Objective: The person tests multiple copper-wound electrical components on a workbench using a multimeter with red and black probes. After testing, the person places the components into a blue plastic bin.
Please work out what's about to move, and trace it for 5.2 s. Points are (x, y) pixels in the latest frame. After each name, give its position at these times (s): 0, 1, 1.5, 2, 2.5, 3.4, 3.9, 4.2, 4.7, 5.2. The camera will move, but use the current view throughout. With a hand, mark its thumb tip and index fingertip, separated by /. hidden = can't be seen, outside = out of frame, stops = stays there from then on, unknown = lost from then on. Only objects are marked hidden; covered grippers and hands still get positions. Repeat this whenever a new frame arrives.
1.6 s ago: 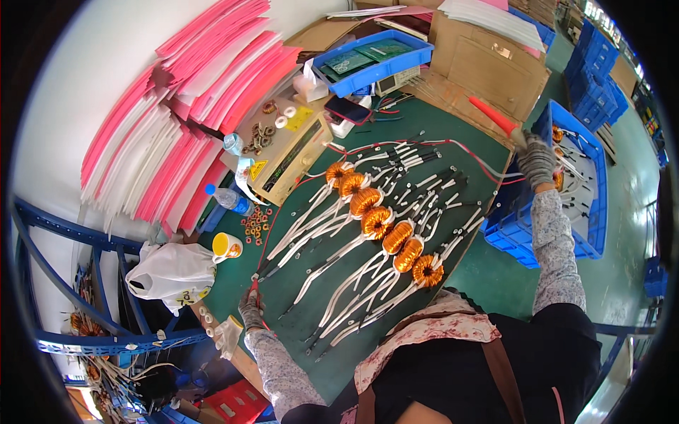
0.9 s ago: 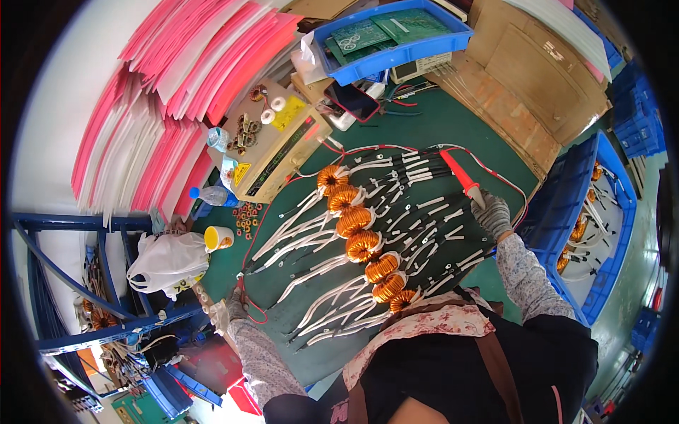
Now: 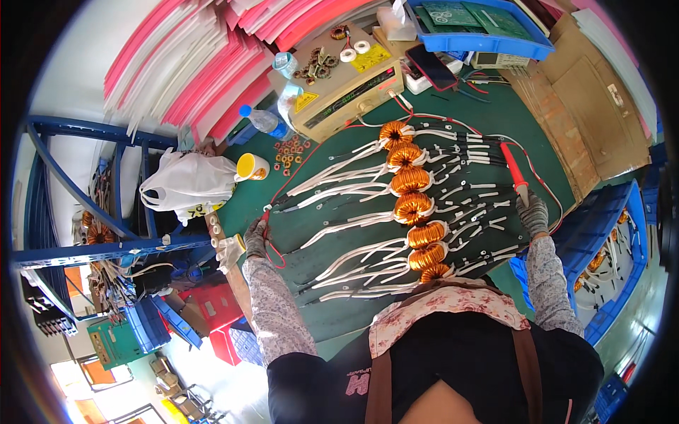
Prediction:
small red test clip on red wire: (265, 216) (322, 168) (323, 166) (320, 169) (312, 182) (314, 197) (311, 198) (314, 198) (273, 213) (273, 210)
left hand: (263, 220)/(262, 218) (323, 175)/(319, 164) (325, 170)/(322, 162) (322, 173)/(320, 165) (313, 189)/(310, 180) (313, 201)/(310, 195) (312, 201)/(310, 195) (314, 203)/(311, 196) (274, 218)/(270, 211) (274, 215)/(270, 208)
right hand: (520, 198)/(526, 191) (521, 197)/(526, 189) (519, 199)/(525, 189) (518, 198)/(523, 191) (520, 212)/(528, 206) (522, 208)/(528, 203) (520, 209)/(526, 203) (522, 208)/(527, 202) (524, 206)/(529, 200) (522, 208)/(526, 204)

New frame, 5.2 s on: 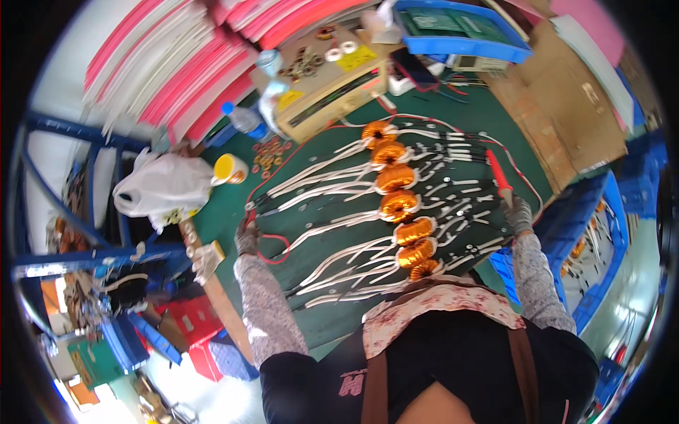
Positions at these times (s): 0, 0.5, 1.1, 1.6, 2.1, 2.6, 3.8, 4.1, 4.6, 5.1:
long red test probe with grey handle: (500, 177) (498, 177) (498, 193) (497, 191) (499, 192) (498, 193) (498, 190) (498, 189) (495, 192) (506, 217)
small red test clip on red wire: (250, 216) (249, 218) (235, 237) (278, 219) (293, 215) (292, 215) (254, 221) (255, 221) (251, 224) (266, 237)
left hand: (252, 221)/(247, 214) (249, 222)/(244, 216) (233, 246)/(229, 236) (276, 227)/(273, 215) (292, 223)/(289, 210) (290, 222)/(288, 211) (255, 227)/(251, 218) (254, 229)/(250, 219) (251, 230)/(249, 220) (266, 243)/(262, 234)
right hand: (503, 201)/(506, 198) (501, 201)/(506, 196) (498, 217)/(505, 215) (500, 212)/(506, 211) (502, 215)/(508, 214) (500, 217)/(506, 217) (503, 215)/(508, 215) (502, 216)/(506, 215) (497, 219)/(503, 219) (504, 241)/(510, 240)

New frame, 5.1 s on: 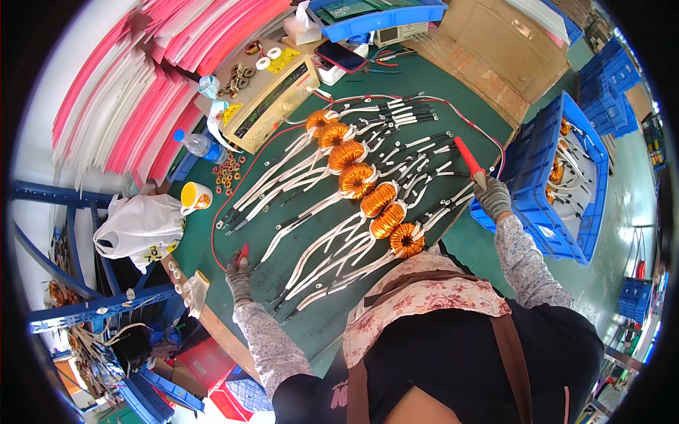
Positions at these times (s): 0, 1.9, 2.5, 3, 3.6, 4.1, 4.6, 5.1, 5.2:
long red test probe with grey handle: (471, 163) (475, 155) (478, 150) (476, 151) (476, 152) (474, 155) (484, 177) (479, 171) (478, 171)
small red test clip on red wire: (244, 252) (273, 235) (247, 277) (246, 283) (246, 280) (244, 279) (263, 282) (303, 284) (308, 284)
left hand: (245, 257)/(239, 250) (273, 238)/(268, 232) (247, 280)/(242, 274) (247, 288)/(241, 282) (245, 285)/(240, 281) (243, 283)/(239, 279) (263, 288)/(257, 282) (308, 289)/(301, 283) (312, 287)/(305, 281)
right hand: (477, 187)/(483, 184) (487, 172)/(493, 169) (492, 163)/(495, 163) (490, 168)/(495, 166) (488, 166)/(492, 167) (486, 174)/(492, 171) (494, 200)/(498, 197) (487, 196)/(491, 192) (487, 194)/(490, 190)

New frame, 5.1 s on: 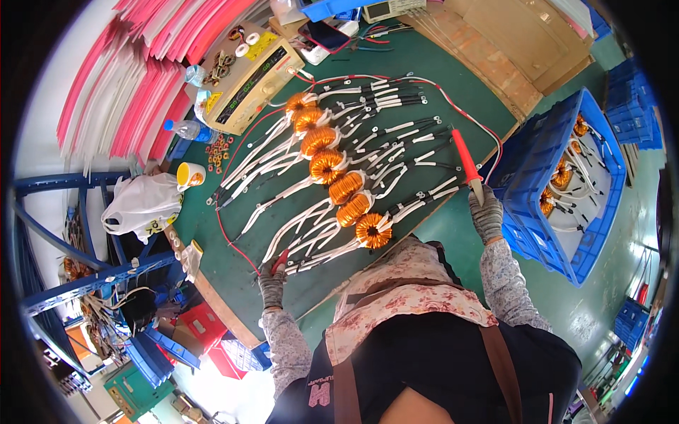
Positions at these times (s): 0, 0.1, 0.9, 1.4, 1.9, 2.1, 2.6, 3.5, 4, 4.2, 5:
small red test clip on red wire: (280, 260) (284, 260) (284, 252) (297, 247) (296, 249) (297, 249) (301, 248) (253, 275) (251, 275) (250, 277) (295, 274)
left hand: (283, 265)/(279, 259) (286, 264)/(282, 257) (284, 256)/(279, 250) (297, 253)/(293, 245) (296, 254)/(292, 246) (297, 254)/(293, 245) (299, 255)/(295, 245) (251, 280)/(248, 272) (249, 282)/(247, 272) (248, 283)/(245, 274) (295, 280)/(292, 270)

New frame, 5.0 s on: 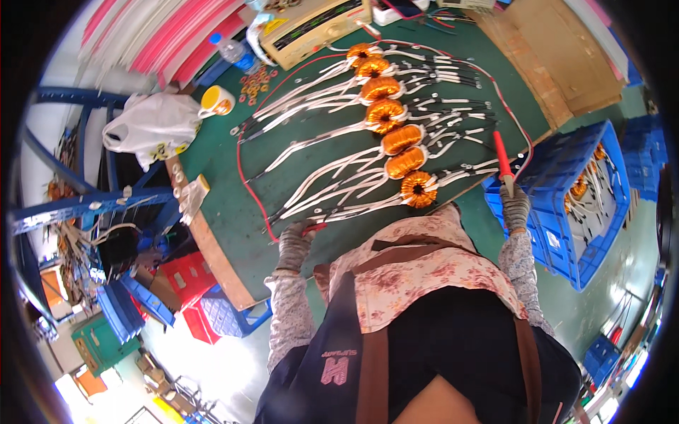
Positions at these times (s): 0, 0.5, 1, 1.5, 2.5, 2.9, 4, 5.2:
long red test probe with grey handle: (504, 161) (503, 159) (500, 159) (502, 160) (504, 156) (504, 159) (519, 199) (512, 197)
small red test clip on red wire: (316, 227) (311, 227) (309, 229) (309, 228) (256, 237) (257, 236) (277, 213) (329, 222)
left hand: (314, 234)/(313, 222) (308, 233)/(308, 222) (304, 235)/(303, 224) (303, 234)/(303, 222) (254, 242)/(252, 234) (253, 243)/(253, 234) (270, 222)/(268, 209) (323, 232)/(325, 219)
right hand: (502, 186)/(507, 183) (503, 184)/(507, 183) (499, 185)/(502, 183) (499, 185)/(503, 183) (503, 182)/(507, 180) (501, 184)/(505, 182) (514, 228)/(521, 224) (506, 223)/(510, 220)

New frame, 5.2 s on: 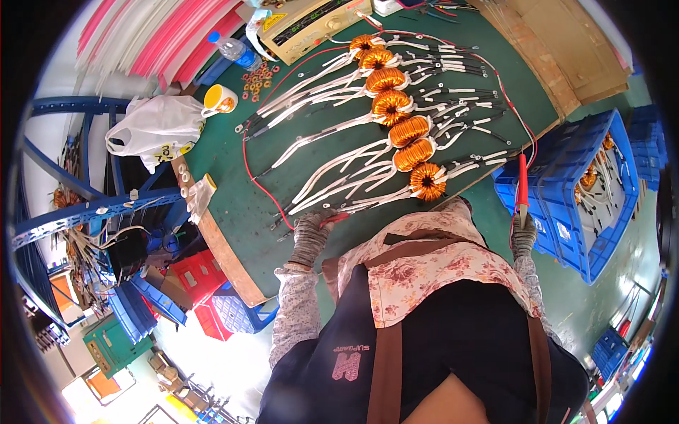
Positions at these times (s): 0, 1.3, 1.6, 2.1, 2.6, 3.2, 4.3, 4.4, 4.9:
long red test probe with grey handle: (522, 188) (523, 182) (523, 181) (523, 180) (519, 182) (550, 80) (517, 64) stops
small red test clip on red wire: (337, 217) (325, 226) (269, 242) (272, 242) (270, 243) (254, 244) stops
copper toroidal coil with white leads: (428, 181) (428, 181) (428, 181) (428, 181) (428, 181) (428, 181) (428, 181) (427, 181) (457, 193)
left hand: (332, 226)/(334, 213) (320, 235)/(320, 222) (268, 249)/(267, 239) (267, 249)/(270, 241) (259, 248)/(263, 240) (352, 203)/(353, 196) (378, 196)/(397, 204) (379, 193)/(397, 201) (424, 227)/(422, 204)
right hand: (516, 214)/(521, 211) (516, 211)/(521, 209) (516, 209)/(520, 208) (516, 208)/(519, 207) (509, 209)/(512, 208) (589, 105)/(586, 85) (464, 161)/(460, 179) (454, 158)/(452, 176) (498, 187)/(488, 174)

